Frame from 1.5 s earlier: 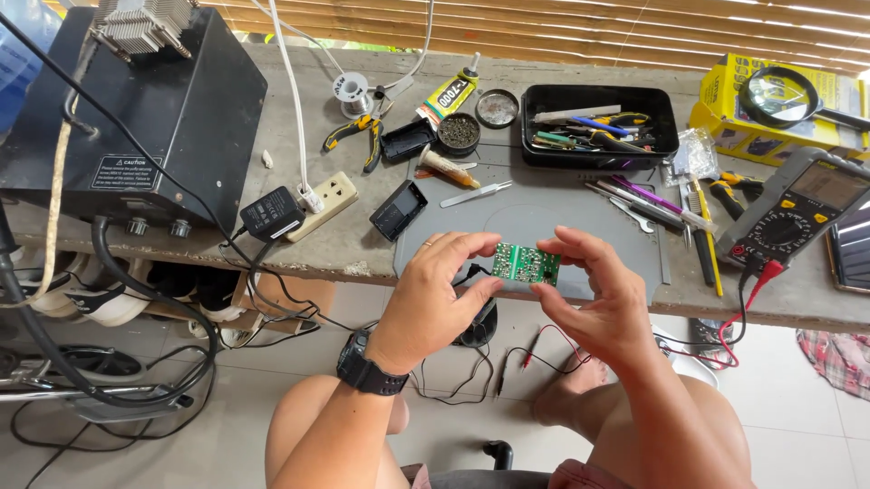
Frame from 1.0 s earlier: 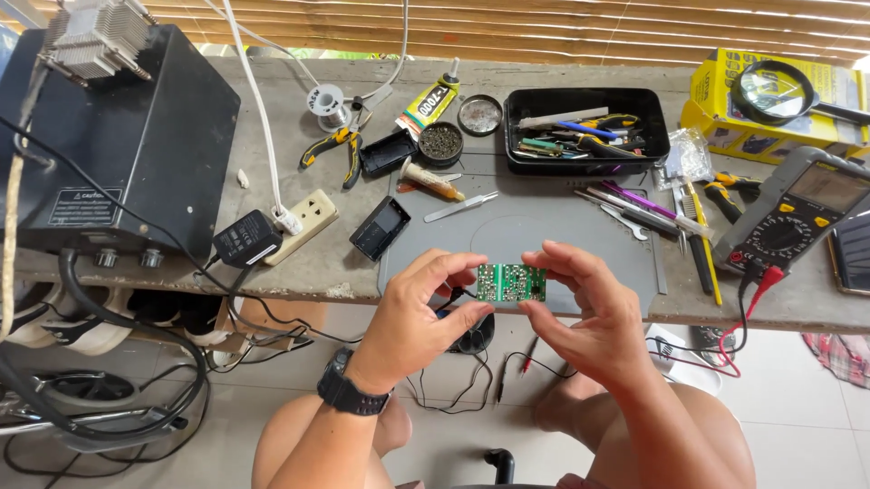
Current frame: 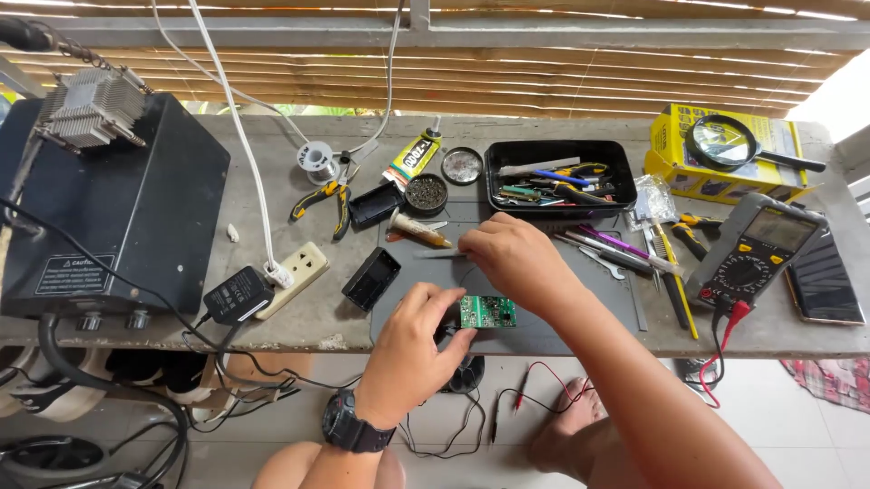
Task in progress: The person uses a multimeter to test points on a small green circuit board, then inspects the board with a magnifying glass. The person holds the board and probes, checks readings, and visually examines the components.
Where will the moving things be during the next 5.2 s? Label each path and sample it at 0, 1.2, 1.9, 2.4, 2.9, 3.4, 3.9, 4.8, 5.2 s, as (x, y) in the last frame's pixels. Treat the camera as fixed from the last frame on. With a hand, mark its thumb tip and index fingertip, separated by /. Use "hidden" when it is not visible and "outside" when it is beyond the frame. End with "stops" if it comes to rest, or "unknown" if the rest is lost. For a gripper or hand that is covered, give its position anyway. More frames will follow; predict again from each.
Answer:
small green circuit board: (487, 312) (493, 305) (493, 305) (484, 308) (518, 301) (525, 312) stops
metal tweezers: (446, 253) (493, 274) (478, 302) (560, 253) (814, 242) (782, 138) (751, 185) (670, 308) (608, 302)
black magnifying glass: (722, 141) (722, 141) (722, 141) (722, 141) (722, 141) (705, 139) (741, 99) (524, 295) (599, 352)
left hand: (468, 330)/(463, 290) (463, 278)/(467, 277) (493, 304)/(487, 288) (468, 327)/(466, 287) (510, 321)/(497, 267) (566, 366)/(588, 354) (621, 344)/(634, 328) (507, 346)/(490, 276) (557, 388)/(544, 316)
right hand: (474, 248)/(468, 252) (528, 280)/(525, 257) (505, 309)/(497, 294) (543, 288)/(543, 263) (757, 238)/(735, 213) (759, 145)/(762, 132) (782, 144)/(785, 148) (716, 285)/(646, 291) (577, 325)/(593, 298)

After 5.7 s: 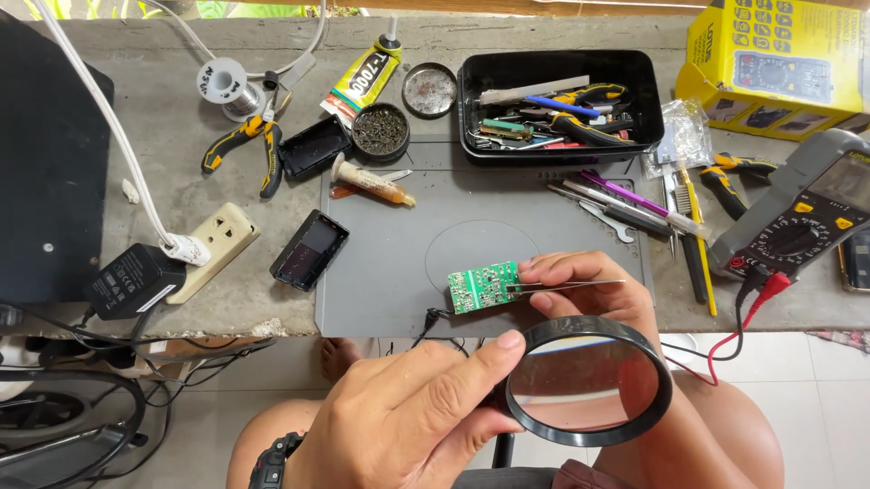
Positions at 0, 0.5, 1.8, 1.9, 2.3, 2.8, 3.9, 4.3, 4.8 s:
black magnifying glass: (587, 380) (576, 380) (553, 346) stops
left hand: (510, 420)/(509, 342) (503, 415)/(502, 352) (486, 382)/(486, 322) (488, 381)/(484, 317) (490, 373)/(484, 319) stops

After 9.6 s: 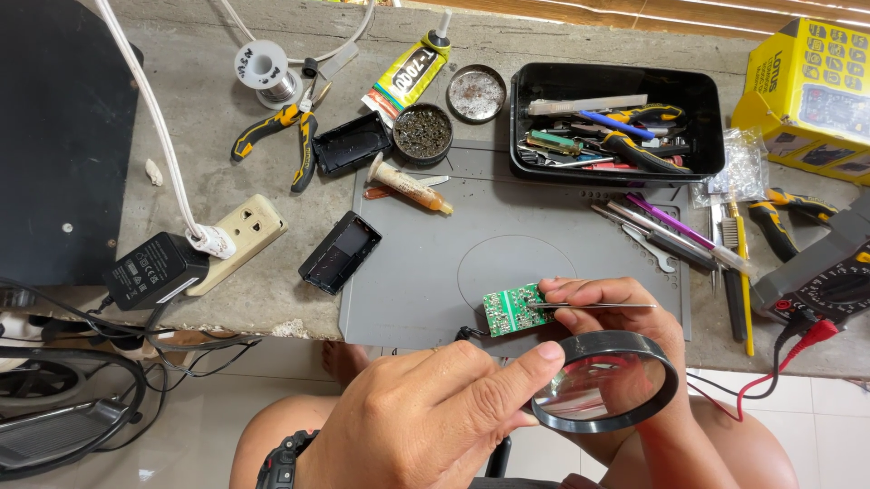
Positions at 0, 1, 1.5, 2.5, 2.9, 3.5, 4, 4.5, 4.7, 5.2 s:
metal tweezers: (590, 306) (594, 298) (595, 298) (643, 299) hidden hidden hidden hidden hidden hidden
black magnifying glass: (604, 382) (510, 275) (485, 249) (473, 242) (470, 240) (477, 244) stops
left hand: (524, 399)/(542, 355) (467, 319)/(451, 252) (448, 292)/(432, 231) (440, 287)/(424, 226) (437, 285)/(421, 224) (441, 285)/(430, 227) stops
right hand: (561, 315)/(574, 307) (564, 308)/(574, 299) (568, 306)/(575, 302) (640, 297)/(620, 297) (549, 324)/(539, 280) (544, 328)/(545, 288) (544, 330)/(547, 292) stops

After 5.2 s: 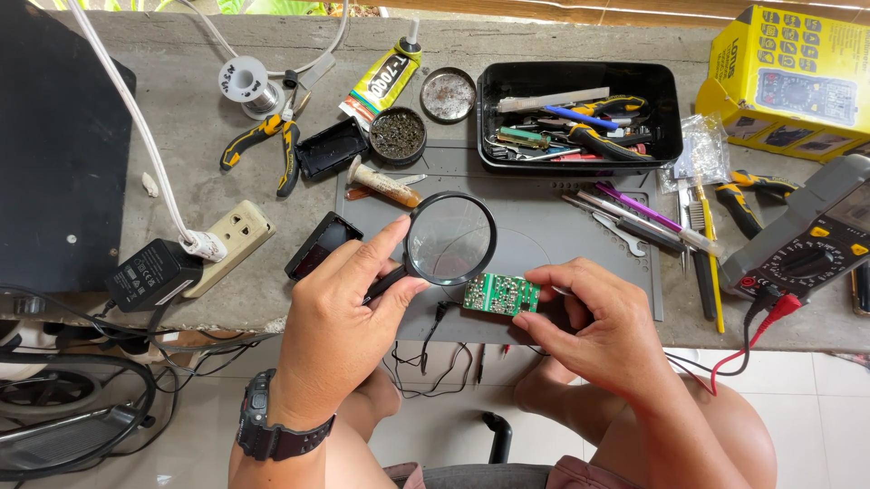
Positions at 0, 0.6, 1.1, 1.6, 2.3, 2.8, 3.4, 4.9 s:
metal tweezers: hidden hidden (619, 261) (575, 280) (569, 290) (575, 289) hidden (563, 275)
black magnifying glass: (450, 239) (453, 241) (462, 247) (468, 249) (471, 252) (497, 302) (546, 343) (546, 342)
left hand: (419, 278)/(403, 223) (423, 282)/(405, 226) (428, 287)/(412, 228) (431, 290)/(416, 231) (435, 293)/(418, 234) (448, 335)/(443, 273) (489, 372)/(491, 312) (492, 370)/(493, 311)
right hand: (524, 315)/(525, 285) (521, 322)/(526, 270) (650, 243)/(610, 259) (545, 291)/(557, 281) (539, 302)/(550, 292) (541, 300)/(550, 293) (542, 303)/(552, 301) (508, 367)/(553, 279)

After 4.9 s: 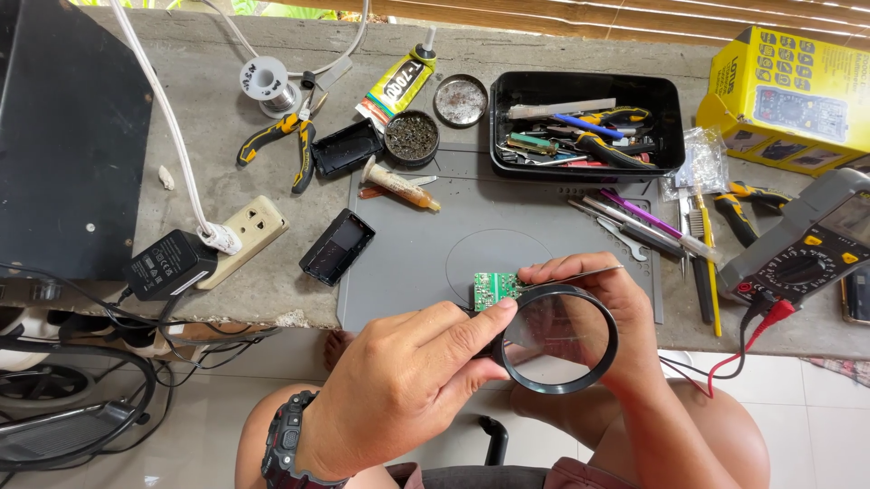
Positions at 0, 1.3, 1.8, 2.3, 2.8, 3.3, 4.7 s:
small green circuit board: (500, 289) (499, 297) (502, 298) stops
metal tweezers: (571, 277) (596, 297) (594, 297) (593, 298) (587, 297) stops
black magnifying glass: (557, 338) (546, 339) (544, 339) (544, 336) (542, 323) stops
left hand: (503, 365)/(507, 308) (494, 366)/(499, 308) (493, 362)/(501, 306) (491, 358)/(500, 303) (490, 345)/(498, 292) stops
right hand: (515, 365)/(560, 281) (550, 305)/(555, 304) (544, 303)/(550, 304) (536, 311)/(546, 302) (536, 308)/(550, 300) (532, 310)/(545, 300) (534, 307)/(541, 295)

